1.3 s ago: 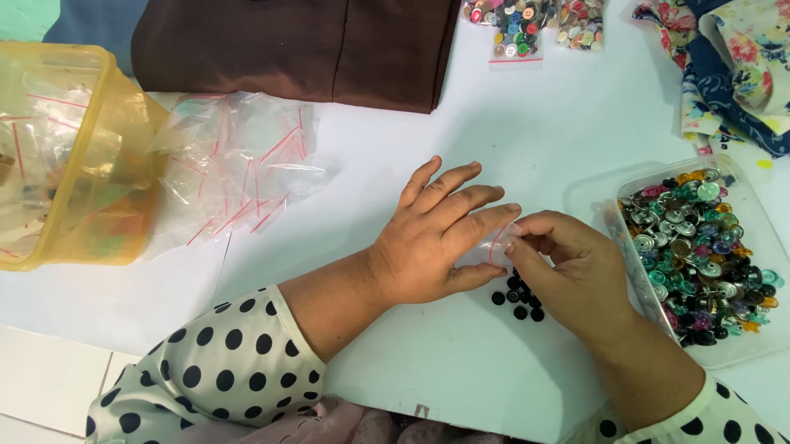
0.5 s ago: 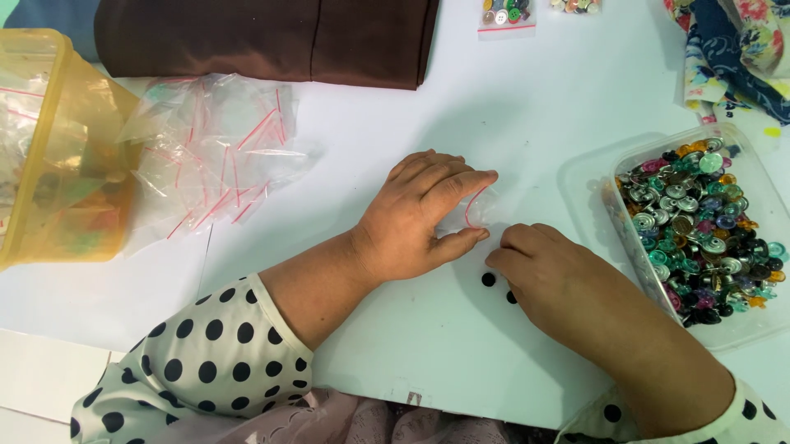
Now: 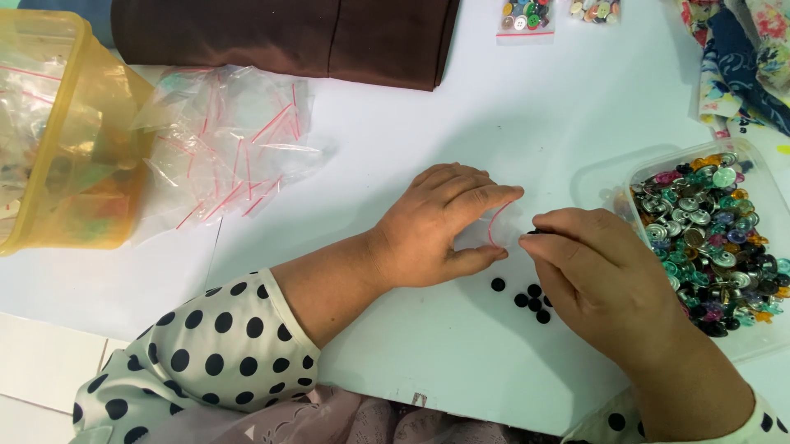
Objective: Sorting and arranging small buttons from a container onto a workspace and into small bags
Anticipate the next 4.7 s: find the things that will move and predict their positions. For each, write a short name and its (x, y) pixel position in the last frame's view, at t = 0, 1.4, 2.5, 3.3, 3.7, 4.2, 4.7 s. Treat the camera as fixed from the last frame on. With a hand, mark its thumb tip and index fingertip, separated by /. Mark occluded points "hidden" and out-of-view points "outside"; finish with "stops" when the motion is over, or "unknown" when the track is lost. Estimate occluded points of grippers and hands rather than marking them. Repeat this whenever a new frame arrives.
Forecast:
small clear zip bag: (496, 229) (492, 240) (486, 221) (479, 204) (491, 233) (491, 248) (481, 218)
bunch of black buttons: (536, 233) (529, 232) (470, 224) (461, 210) (472, 233) (475, 245) (465, 221)
left hand: (502, 251)/(513, 194) (501, 266)/(520, 209) (502, 252)/(515, 185) (494, 235)/(505, 172) (504, 270)/(522, 202) (505, 289)/(527, 217) (498, 254)/(513, 182)
right hand: (536, 247)/(529, 236) (525, 253)/(520, 240) (536, 248)/(538, 238) (528, 295)/(505, 294) (552, 252)/(552, 254) (529, 251)/(526, 240) (519, 294)/(508, 248)

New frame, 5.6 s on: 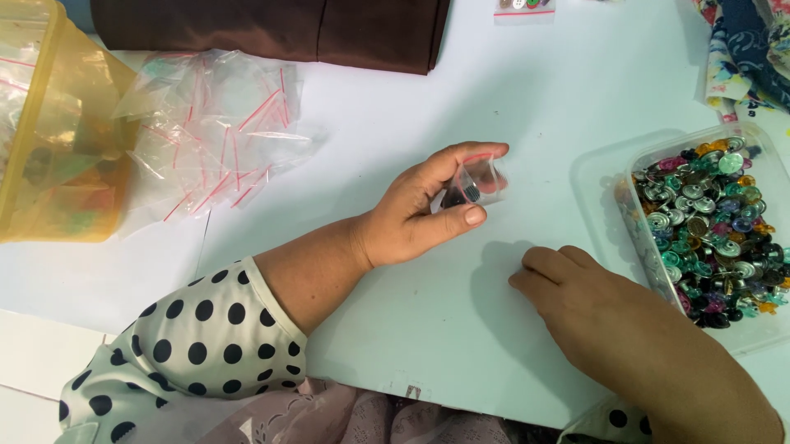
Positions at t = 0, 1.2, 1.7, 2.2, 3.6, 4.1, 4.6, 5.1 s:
small clear zip bag: (472, 185) (497, 249) (499, 254) (498, 254) (466, 198) (464, 191) (483, 228) (475, 225)
bunch of black buttons: (458, 196) (476, 242) (479, 249) (480, 249) (449, 206) (446, 202) (464, 229) (458, 230)
bunch of black buttons: hidden (557, 261) (533, 259) (531, 267) hidden hidden hidden hidden
black button: hidden hidden hidden hidden (433, 293) (488, 275) (556, 254) hidden
left hand: (480, 210)/(500, 151) (502, 287)/(535, 221) (505, 296)/(534, 227) (505, 294)/(538, 229) (486, 221)/(502, 161) (483, 218)/(497, 157) (499, 263)/(524, 195) (492, 257)/(521, 200)
right hand: (560, 308)/(521, 288) (557, 269)/(565, 269) (538, 267)/(539, 266) (535, 281)/(536, 278) (485, 322)/(493, 314) (459, 324)/(434, 309) (564, 266)/(554, 264) (530, 261)/(530, 238)

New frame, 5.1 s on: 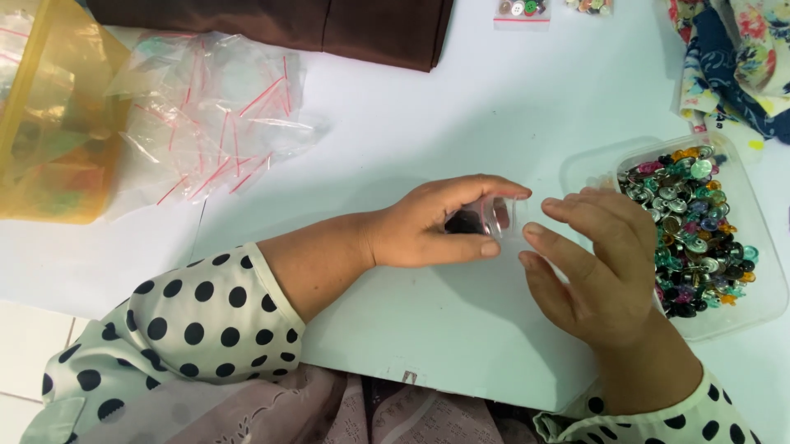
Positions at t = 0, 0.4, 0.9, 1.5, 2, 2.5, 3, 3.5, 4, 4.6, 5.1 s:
small clear zip bag: (479, 218) (446, 168) (485, 234) (531, 178) (562, 151) (572, 175) (610, 198) outside (172, 76) (172, 76) hidden
bunch of black buttons: (463, 223) (439, 179) (463, 248) (513, 198) (540, 183) hidden hidden hidden (174, 77) (174, 77) hidden
left hand: (495, 249)/(524, 196) (448, 151)/(496, 151) (495, 232)/(528, 240) (492, 214)/(494, 222) (490, 201)/(502, 176) (491, 209)/(495, 207) (482, 231)/(489, 233) outside (134, 320)/(153, 265) (322, 155)/(336, 154) (450, 227)/(447, 230)
right hand: (532, 253)/(532, 231) (539, 245)/(536, 233) (523, 242)/(507, 241) (534, 202)/(529, 203) (529, 191)/(530, 189) (539, 209)/(538, 208) (544, 224)/(547, 234) (78, 42)/(83, 39) (219, 261)/(214, 263) (417, 283)/(407, 280) (462, 234)/(461, 200)

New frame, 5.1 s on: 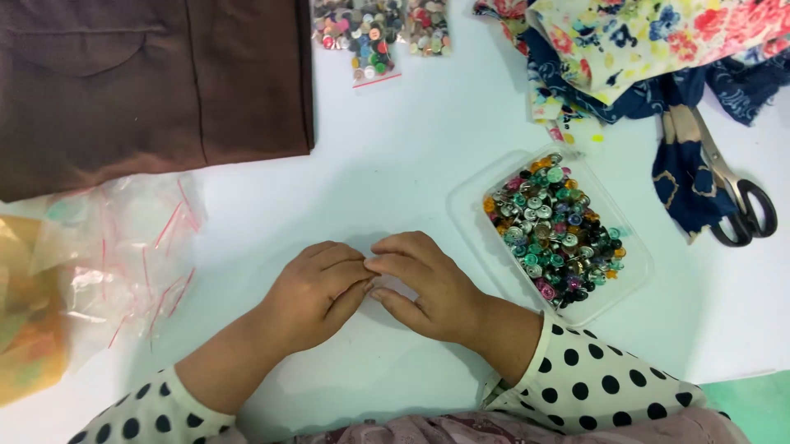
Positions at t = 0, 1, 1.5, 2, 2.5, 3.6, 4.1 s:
clear tub of mixed buttons: (562, 234) (563, 237) (552, 241) (543, 245) stops
left hand: (371, 279)/(369, 282) (220, 257)/(205, 224) (479, 274)/(503, 253) (480, 270)/(496, 253) (492, 267)/(501, 250) (386, 321)/(376, 322) (438, 291)/(441, 278)
right hand: (376, 289)/(366, 262) (588, 212)/(576, 206) (602, 212)/(581, 194) (515, 256)/(503, 227) (592, 232)/(574, 221) (433, 334)/(429, 337) (513, 293)/(509, 283)

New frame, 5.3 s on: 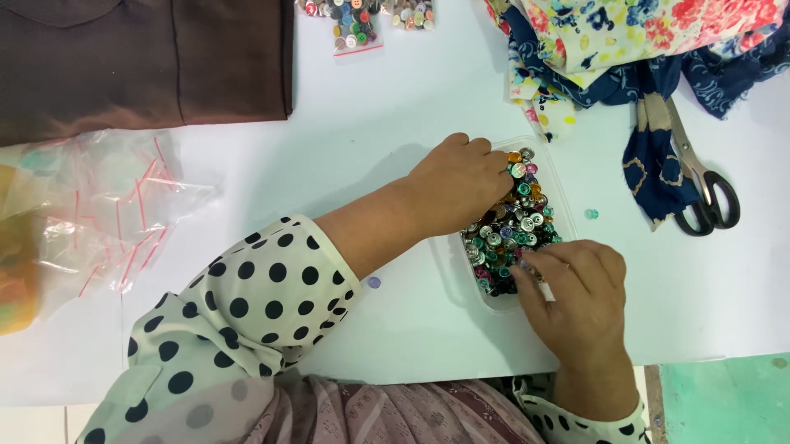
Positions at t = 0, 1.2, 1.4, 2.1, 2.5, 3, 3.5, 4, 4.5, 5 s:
clear tub of mixed buttons: (516, 224) (516, 224) (516, 224) (488, 219) (475, 209) stops
translucent lavender button: (520, 260) (384, 282) stops
translucent purple button: hidden hidden hidden hidden hidden (493, 235) (575, 191) hidden hidden hidden
left hand: (490, 186)/(486, 190) (358, 258)/(357, 240) (357, 258)/(357, 240) (353, 254)/(357, 239) stops
right hand: (513, 265)/(524, 253) (513, 293)/(493, 279) (503, 287)/(482, 275) (516, 202)/(494, 193) (496, 252)/(494, 234) (496, 242)/(494, 230) (588, 202)/(597, 177) (517, 227)/(514, 213) (505, 226)/(499, 213) (493, 227)/(485, 216)

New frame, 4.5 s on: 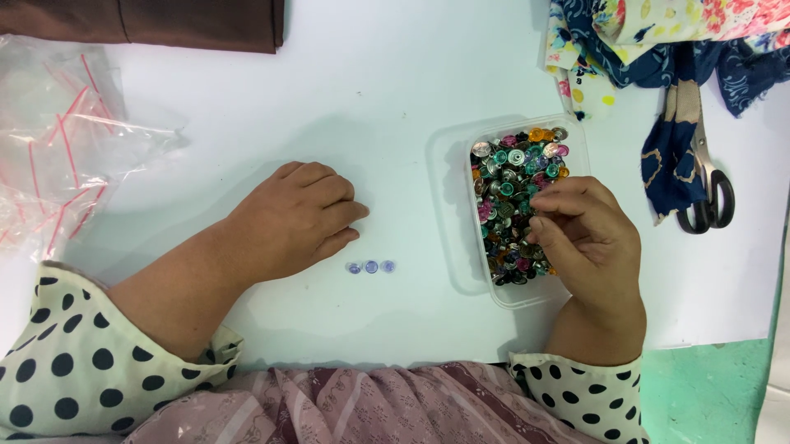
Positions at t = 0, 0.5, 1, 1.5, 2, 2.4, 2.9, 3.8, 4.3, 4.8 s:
right hand: (538, 220)/(534, 205) (522, 219)/(515, 206) (522, 219)/(513, 206) (521, 222)/(511, 208) (523, 221)/(514, 208) (521, 220)/(512, 207) (525, 214)/(518, 202) (549, 205)/(546, 190) stops

